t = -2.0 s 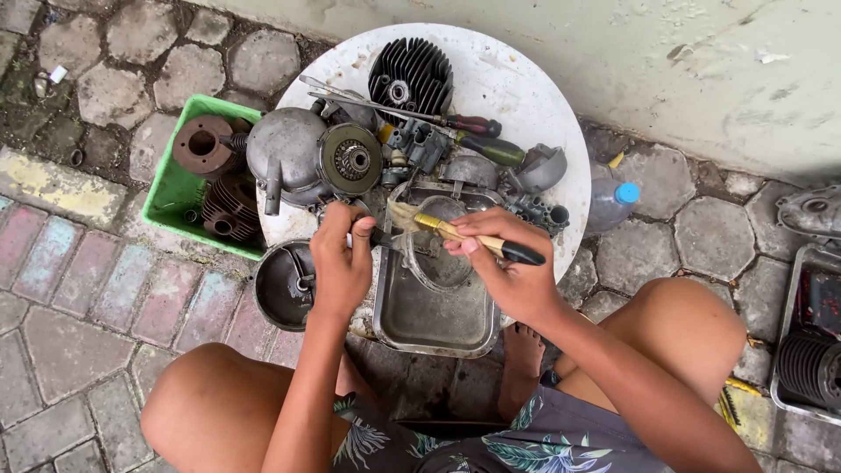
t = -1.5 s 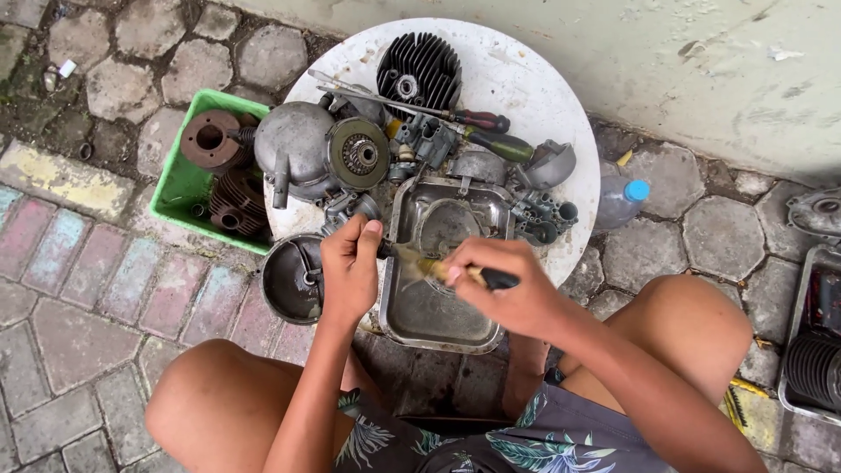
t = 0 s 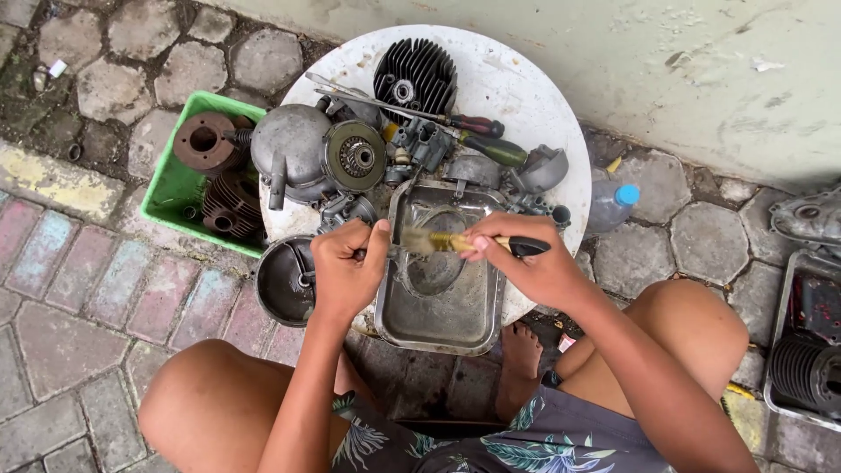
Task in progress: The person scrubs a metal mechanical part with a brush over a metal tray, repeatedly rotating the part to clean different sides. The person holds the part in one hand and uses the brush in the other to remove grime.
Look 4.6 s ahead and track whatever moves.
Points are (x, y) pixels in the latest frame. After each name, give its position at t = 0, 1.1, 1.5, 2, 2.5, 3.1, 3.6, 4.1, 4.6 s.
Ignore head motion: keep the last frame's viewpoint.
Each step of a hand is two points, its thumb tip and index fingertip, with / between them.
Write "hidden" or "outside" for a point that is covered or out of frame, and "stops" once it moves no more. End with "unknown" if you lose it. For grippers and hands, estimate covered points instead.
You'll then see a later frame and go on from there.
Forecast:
round gray metal cover with lever arm: (435, 254) (436, 247) (441, 244) (445, 248) (424, 237) (418, 269) (420, 262) (410, 255) (410, 255)
paintbrush with black-tipped wooden handle: (470, 243) (457, 282) (436, 283) (435, 301) (446, 326) (481, 270) (474, 283) (452, 299) (457, 294)
left hand: (381, 219)/(362, 272) (356, 227)/(358, 265) (358, 215)/(372, 247) (339, 208)/(357, 238) (335, 231)/(342, 262) (349, 241)/(331, 282) (361, 231)/(350, 280) (388, 291)/(376, 311) (397, 305)/(381, 312)
right hand: (480, 242)/(466, 249) (456, 286)/(446, 295) (442, 302)/(429, 301) (431, 310)/(421, 307) (450, 338)/(453, 343) (478, 283)/(470, 289) (469, 296)/(461, 298) (451, 315)/(452, 317) (447, 301)/(440, 300)

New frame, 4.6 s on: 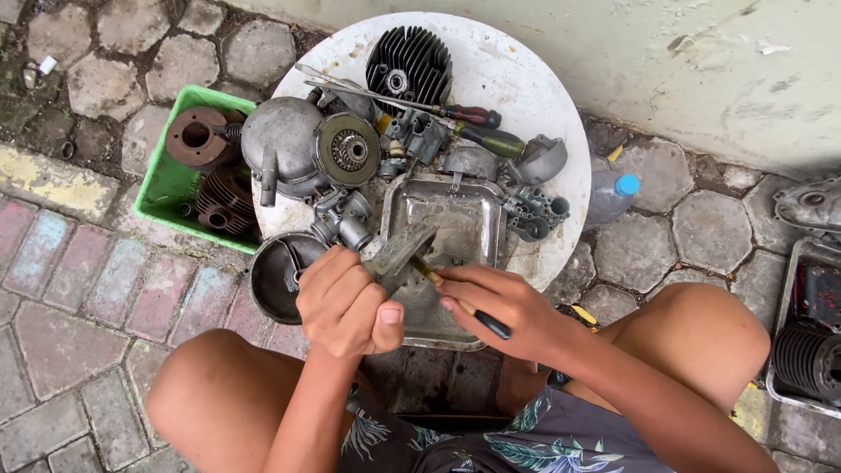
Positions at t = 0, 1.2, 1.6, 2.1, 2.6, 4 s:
paintbrush with black-tipped wooden handle: (453, 293) (459, 278) (431, 327) (439, 289) (459, 263) (438, 274)
left hand: (390, 307)/(376, 313) (350, 263)/(366, 278) (326, 259)/(348, 278) (317, 254)/(343, 281) (299, 243)/(325, 280) (257, 211)/(291, 248)
right hand: (443, 300)/(436, 299) (455, 287)/(446, 280) (431, 342)/(425, 336) (442, 310)/(437, 302) (457, 277)/(445, 266) (446, 294)/(434, 295)

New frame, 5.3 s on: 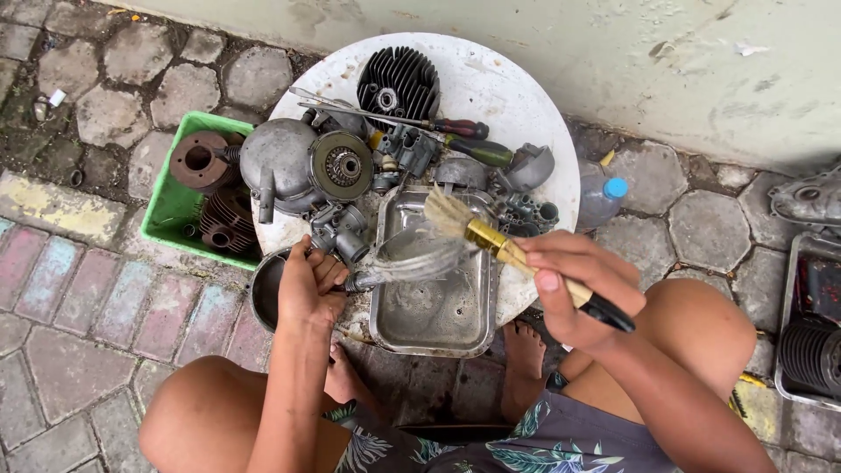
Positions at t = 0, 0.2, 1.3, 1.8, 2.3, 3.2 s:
round gray metal cover with lever arm: (420, 255) (421, 226) (415, 214) (407, 214) (390, 217) (425, 246)
paintbrush with black-tipped wooden handle: (526, 261) (464, 308) (465, 291) (492, 279) (509, 245) (541, 235)
left hand: (302, 236)/(301, 268) (294, 242)/(294, 273) (286, 235)/(294, 275) (275, 234)/(299, 282) (265, 230)/(293, 284) (307, 219)/(296, 276)
right hand: (537, 279)/(523, 269) (469, 329)/(462, 324) (466, 312)/(459, 306) (488, 283)/(476, 282) (503, 246)/(491, 249) (554, 218)/(531, 241)

